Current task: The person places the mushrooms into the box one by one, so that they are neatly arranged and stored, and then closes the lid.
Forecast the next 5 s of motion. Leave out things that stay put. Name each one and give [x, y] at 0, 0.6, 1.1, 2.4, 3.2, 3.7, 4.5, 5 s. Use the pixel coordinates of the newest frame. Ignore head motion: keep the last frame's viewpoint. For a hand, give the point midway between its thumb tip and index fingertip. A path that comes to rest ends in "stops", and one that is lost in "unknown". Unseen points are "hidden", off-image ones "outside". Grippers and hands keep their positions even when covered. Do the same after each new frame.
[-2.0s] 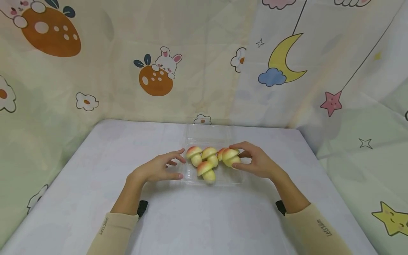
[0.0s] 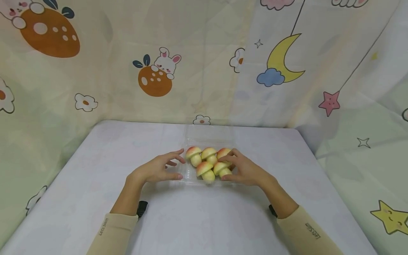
left hand: [185, 165] [183, 162] [180, 151] [178, 109] [175, 150] [177, 172] [178, 181] [179, 182]
right hand: [221, 171] [231, 153] [240, 138] [242, 120] [248, 145] [244, 167] [245, 183] [244, 184]

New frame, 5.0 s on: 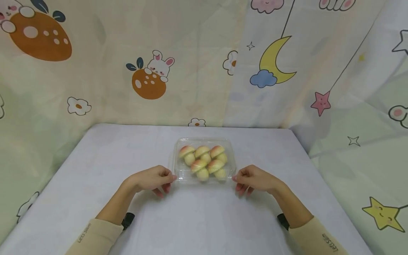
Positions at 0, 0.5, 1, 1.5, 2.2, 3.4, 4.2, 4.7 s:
clear plastic box with hinged lid: [204, 161] [203, 161] [202, 159] [203, 157] [203, 155] stops
left hand: [173, 184] [173, 183] [172, 179] [173, 177] [173, 170] [172, 172] [174, 177] [175, 176]
right hand: [239, 185] [238, 183] [235, 180] [235, 174] [235, 172] [236, 170] [232, 174] [233, 173]

